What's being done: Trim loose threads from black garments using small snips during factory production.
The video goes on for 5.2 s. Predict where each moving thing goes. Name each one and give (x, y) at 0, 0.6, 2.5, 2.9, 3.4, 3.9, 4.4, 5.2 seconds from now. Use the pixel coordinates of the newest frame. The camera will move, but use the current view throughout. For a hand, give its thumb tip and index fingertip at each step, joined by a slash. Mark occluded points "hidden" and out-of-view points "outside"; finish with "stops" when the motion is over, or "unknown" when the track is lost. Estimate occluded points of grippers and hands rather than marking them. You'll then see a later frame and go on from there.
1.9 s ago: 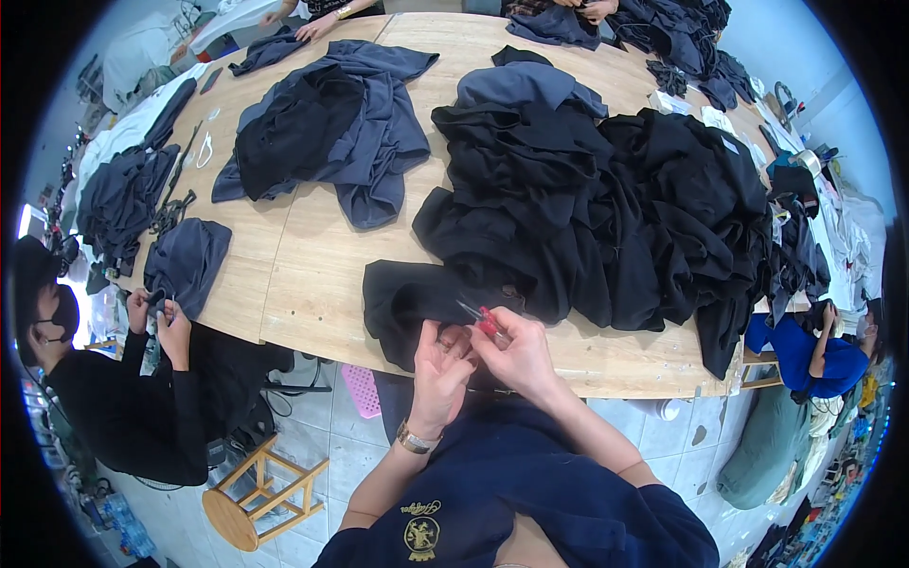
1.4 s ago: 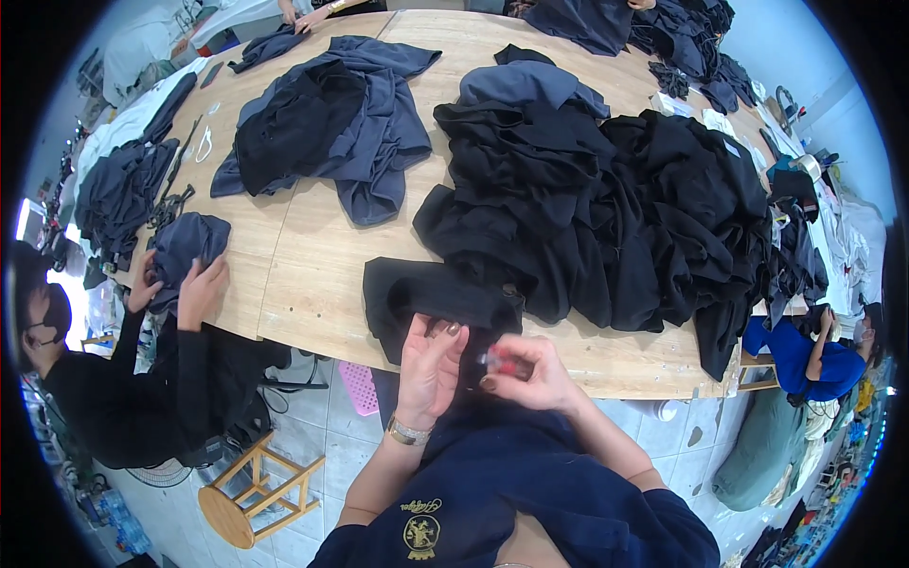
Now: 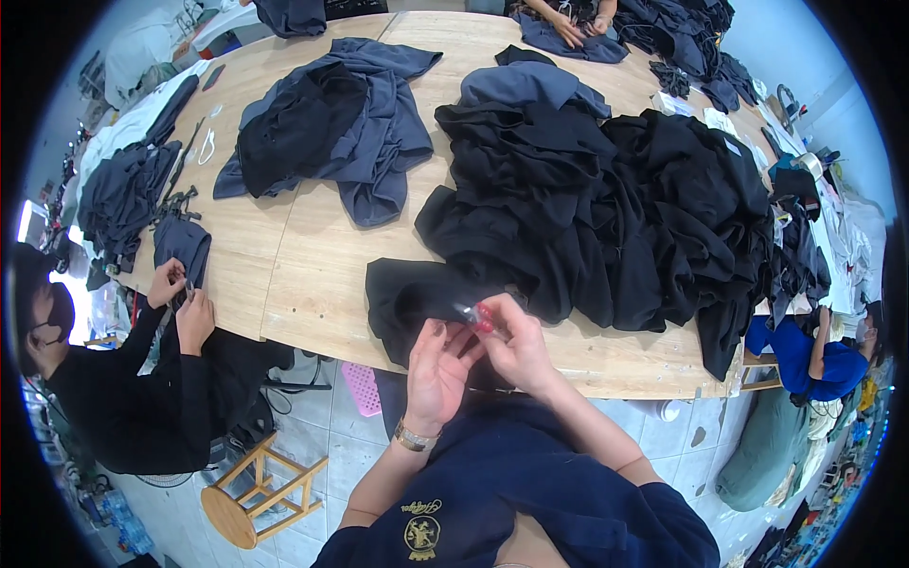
red thread snips: (479, 318) (498, 338) (519, 296) (498, 310) (483, 315) (490, 324) (484, 326) (492, 323)
left hand: (438, 334)/(453, 311) (449, 333)/(443, 304) (443, 324)/(445, 325) (445, 324)/(446, 321) (456, 330)/(455, 327) (433, 317)/(435, 317) stops
right hand: (475, 327)/(478, 312) (482, 354)/(485, 337) (493, 312)/(491, 314) (483, 324)/(493, 319) (477, 326)/(479, 313) (481, 338)/(501, 334) (477, 339)/(499, 333) (477, 338)/(497, 324)

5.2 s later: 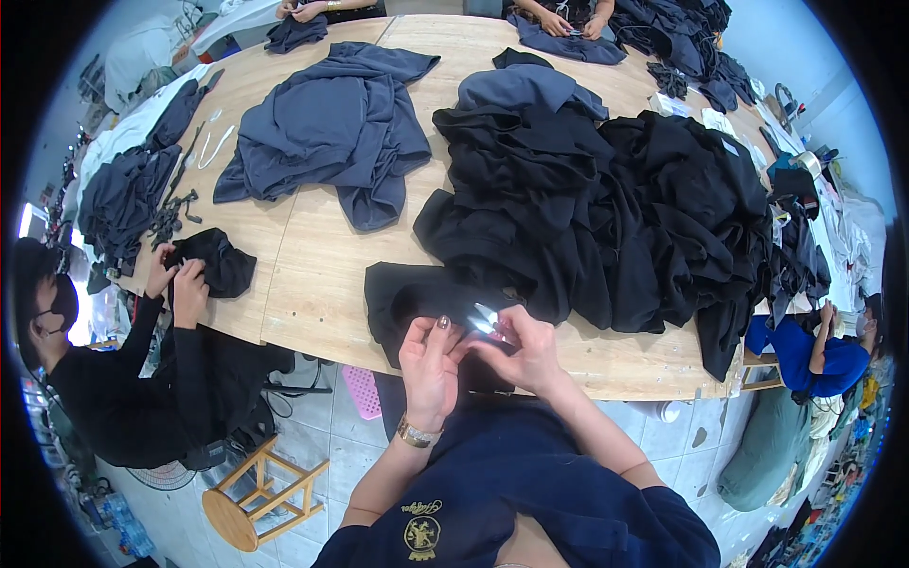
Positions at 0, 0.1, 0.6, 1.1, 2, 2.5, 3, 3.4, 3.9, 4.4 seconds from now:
red thread snips: (491, 325) (480, 325) (528, 301) (490, 329) (481, 323) (496, 294) (514, 270) (492, 282) (541, 251) (529, 258)
black garment with label: (438, 310) (438, 310) (440, 309) (440, 310) (437, 310) (440, 312) (440, 310) (438, 309) (457, 322) (450, 326)
right hand: (477, 340)/(496, 327) (471, 335)/(484, 318) (506, 311)/(509, 309) (483, 342)/(506, 341) (475, 334)/(498, 333) (483, 311)/(500, 313) (484, 287)/(499, 288) (474, 294)/(490, 294) (516, 265)/(527, 271) (505, 270)/(518, 278)

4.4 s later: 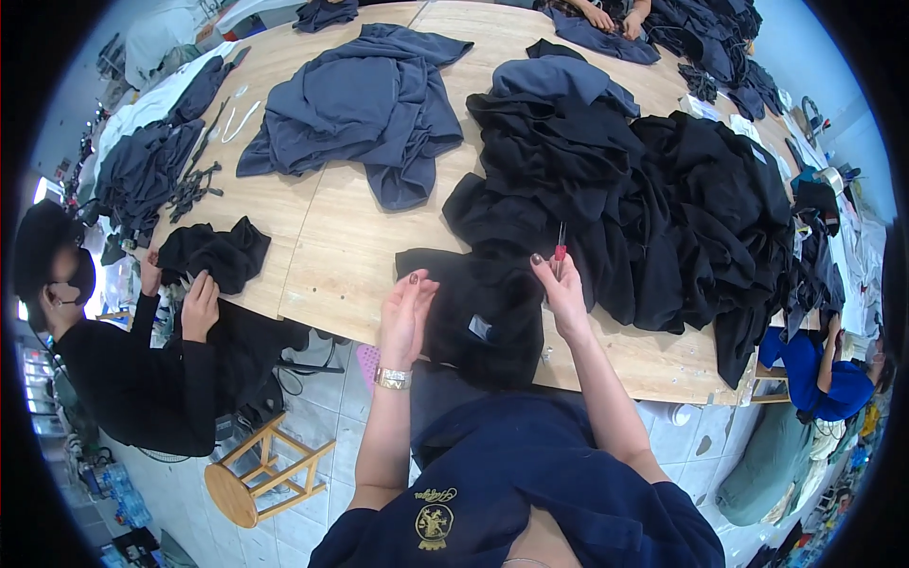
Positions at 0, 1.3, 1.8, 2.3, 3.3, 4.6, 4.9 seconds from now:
red thread snips: (560, 247) (587, 245) (491, 282) (551, 260) (556, 264) (518, 315) (518, 311)
black garment with label: (476, 310) (487, 300) (467, 294) (477, 296) stops
left hand: (409, 278)/(419, 273) (378, 277)/(406, 264) (421, 294)/(430, 284) (423, 293)/(433, 284) (466, 303)/(469, 300) (490, 320)/(490, 310) (488, 321)/(488, 311)
right hand: (535, 257)/(547, 266) (568, 257)/(573, 257) (478, 304)/(495, 289) (510, 294)/(532, 290) (520, 290)/(535, 278) (512, 329)/(533, 331) (511, 321)/(534, 326)

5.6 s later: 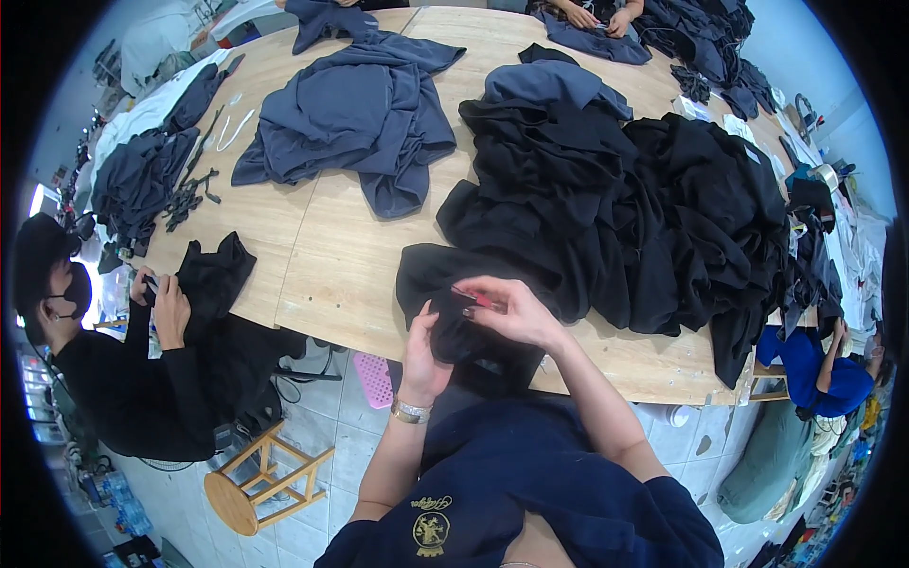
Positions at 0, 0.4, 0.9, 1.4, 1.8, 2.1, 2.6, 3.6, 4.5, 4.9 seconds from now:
red thread snips: (476, 298) (478, 304) (484, 300) (498, 289) (488, 300) (501, 274) (521, 279) (490, 265) (464, 284) (460, 274)
left hand: (433, 314)/(449, 296) (430, 309)/(457, 304) (424, 295)/(460, 300) (453, 310)/(454, 301) (458, 308)/(454, 303) (461, 313)/(454, 308) (469, 317)/(451, 306) (464, 312)/(451, 302) (464, 311)/(443, 287) (458, 306)/(454, 295)
right hand: (470, 313)/(460, 280) (475, 310)/(465, 299) (476, 314)/(462, 301) (481, 304)/(481, 302) (475, 314)/(472, 301) (479, 304)/(473, 288) (487, 305)/(486, 303) (478, 289)/(477, 287) (461, 297)/(471, 292) (460, 290)/(462, 295)

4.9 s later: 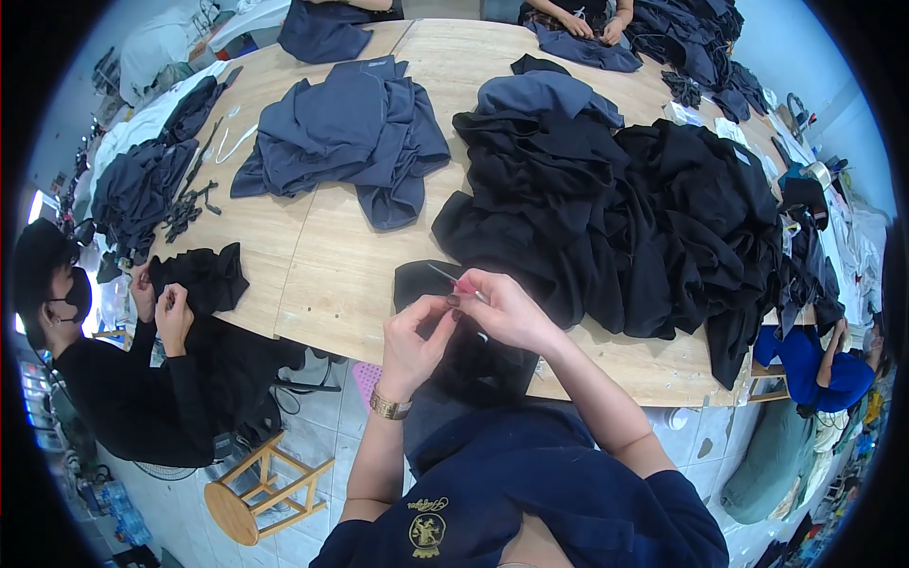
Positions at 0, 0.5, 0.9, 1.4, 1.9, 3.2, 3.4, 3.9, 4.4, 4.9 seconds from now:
red thread snips: (456, 283) (479, 298) (467, 311) (467, 310) (468, 312) (531, 313) (541, 309) (547, 279) (538, 265) (464, 315)
black garment with label: (469, 338) (465, 330) (463, 330) (462, 330) (463, 331) (459, 332) (460, 333) (454, 334) (464, 322) (464, 319)
left hand: (454, 314)/(451, 303) (436, 300)/(433, 303) (435, 301)/(432, 302) (434, 302)/(431, 302) (436, 301)/(433, 304) (409, 336)/(402, 314) (390, 341)/(387, 329) (371, 303)/(389, 297) (372, 284)/(391, 277) (387, 284)/(393, 275)
right hand: (456, 298)/(458, 303) (478, 302)/(501, 301) (464, 324)/(496, 311) (464, 323)/(495, 310) (466, 327)/(496, 312) (514, 334)/(536, 317) (519, 332)/(533, 317) (539, 309)/(545, 296) (519, 289)/(533, 282) (462, 333)/(473, 316)

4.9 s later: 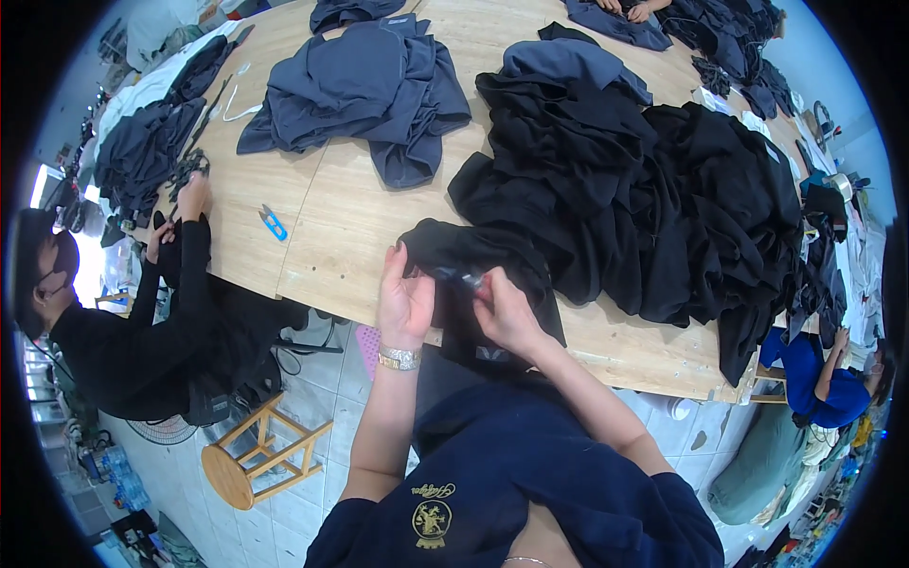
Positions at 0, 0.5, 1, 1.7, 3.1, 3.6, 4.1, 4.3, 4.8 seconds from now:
red thread snips: (476, 283) (529, 256) (517, 263) (503, 280) (550, 252) (558, 272) (543, 255) (543, 246) (562, 242)
left hand: (397, 246)/(403, 237) (486, 295)/(457, 264) (492, 300)/(460, 277) (478, 299)/(477, 285) (433, 270)/(442, 258) (398, 263)/(382, 229) (402, 281)/(429, 267) (412, 285)/(439, 272) (469, 284)/(453, 247)
right hand: (473, 302)/(485, 285) (497, 290)/(512, 270) (495, 287)/(513, 270) (491, 297)/(507, 282) (529, 273)/(541, 280) (531, 282)/(544, 285) (516, 263)/(527, 263) (522, 250)/(527, 256) (543, 264)/(541, 252)

